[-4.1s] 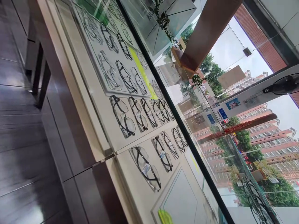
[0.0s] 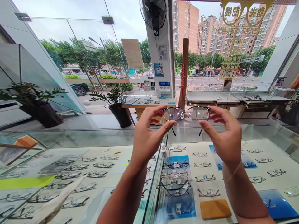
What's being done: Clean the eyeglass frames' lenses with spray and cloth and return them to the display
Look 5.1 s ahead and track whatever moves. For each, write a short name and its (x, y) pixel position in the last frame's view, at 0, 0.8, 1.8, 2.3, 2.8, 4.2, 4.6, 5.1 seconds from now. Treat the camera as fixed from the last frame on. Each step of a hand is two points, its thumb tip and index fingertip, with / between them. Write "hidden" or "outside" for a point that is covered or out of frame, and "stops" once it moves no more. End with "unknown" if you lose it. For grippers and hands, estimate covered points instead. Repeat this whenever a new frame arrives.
black browline eyeglasses: (186, 113) (185, 110) (184, 107) (180, 109) (181, 108) (187, 114) stops
left hand: (174, 119)/(167, 106) (175, 116)/(164, 104) (173, 116)/(160, 99) (176, 116)/(158, 103) (175, 116)/(158, 101) (180, 120)/(164, 105) stops
right hand: (199, 119)/(206, 107) (198, 116)/(202, 103) (196, 117)/(203, 99) (192, 115)/(197, 100) (201, 112)/(200, 101) (212, 108)/(206, 110) stops

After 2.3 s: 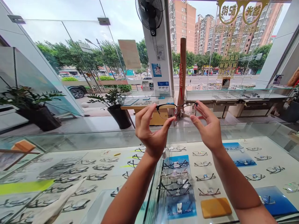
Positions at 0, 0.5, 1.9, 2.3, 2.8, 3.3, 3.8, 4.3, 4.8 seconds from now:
black browline eyeglasses: (178, 110) (178, 109) (185, 114) (186, 114) (185, 113) (183, 114) (185, 113) (190, 120) (184, 128)
left hand: (174, 116)/(155, 104) (174, 116)/(156, 102) (178, 120)/(162, 106) (178, 119)/(165, 107) (179, 121)/(163, 108) (175, 120)/(160, 109) (171, 116)/(167, 109) (180, 114)/(187, 124) (162, 128)/(160, 133)
right hand: (190, 115)/(195, 100) (199, 111)/(198, 101) (209, 107)/(204, 110) (209, 106)/(203, 111) (207, 107)/(203, 111) (206, 107)/(201, 112) (207, 110)/(199, 111) (188, 125)/(187, 125) (188, 129)/(188, 131)

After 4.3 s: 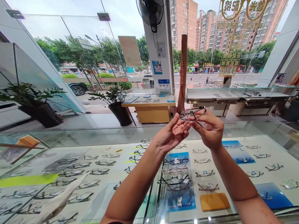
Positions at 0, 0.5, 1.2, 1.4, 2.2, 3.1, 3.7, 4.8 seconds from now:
black browline eyeglasses: (192, 115) (186, 122) (175, 147) (176, 152) stops
thin metal-rimmed eyeglasses: (178, 146) (178, 146) hidden hidden (177, 144) (199, 133) (196, 135) (195, 136)
beige cleaning cloth: (59, 200) (59, 200) (59, 200) (59, 200) (59, 200) (81, 186) (77, 187) hidden
small white spray bottle: (164, 149) (164, 149) (164, 149) (156, 141) (159, 145) (158, 148) stops
left hand: (181, 110)/(188, 121) (163, 124)/(161, 129) (165, 139)/(162, 143) (161, 136)/(159, 140) (163, 142)/(158, 145) (92, 177)/(84, 183) (65, 192)/(63, 196) unknown
right hand: (189, 121)/(188, 121) (189, 126)/(189, 127) (180, 147)/(180, 150) (180, 149)/(178, 152) (180, 142)/(180, 144) (200, 132)/(201, 134) (199, 136)/(198, 137) (199, 137)/(197, 138)

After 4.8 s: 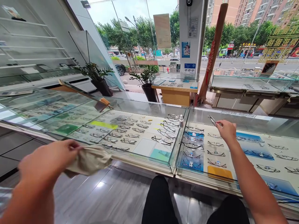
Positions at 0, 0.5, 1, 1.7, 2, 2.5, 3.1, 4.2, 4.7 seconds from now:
thin metal-rimmed eyeglasses: (213, 121) (213, 119) (208, 115) (203, 104) (202, 105) (203, 105) (206, 107) (219, 96) (225, 95)
right hand: (216, 122)/(214, 123) (216, 120)/(214, 121) (211, 116)/(207, 115) (207, 106)/(200, 104) (205, 108)/(199, 106) (203, 103)/(205, 107) (207, 106)/(210, 110) (226, 89)/(214, 90) (230, 89)/(214, 89)

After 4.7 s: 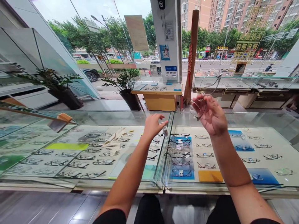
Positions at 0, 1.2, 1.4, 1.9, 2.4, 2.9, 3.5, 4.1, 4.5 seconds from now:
thin metal-rimmed eyeglasses: (204, 100) (195, 120) (192, 123) (184, 130) (182, 132) (186, 127) (186, 127) (180, 134) (179, 132)
small white spray bottle: (165, 130) (173, 123) (174, 125) (174, 128) (172, 129) (179, 134) (179, 134) (170, 129) (170, 129)
left hand: (167, 120)/(165, 119) (173, 118)/(176, 119) (173, 119)/(178, 121) (174, 121)/(174, 132) (177, 124)/(172, 134) (185, 133)/(174, 138) (186, 133)/(175, 138) (175, 124)/(169, 134) (176, 125)/(169, 135)
right hand: (207, 94)/(192, 94) (195, 120)/(196, 121) (191, 123)/(191, 123) (182, 130)/(183, 132) (179, 133)/(181, 135) (185, 126)/(185, 128) (185, 127)/(184, 128) (178, 134)/(181, 136) (178, 135)/(180, 136)

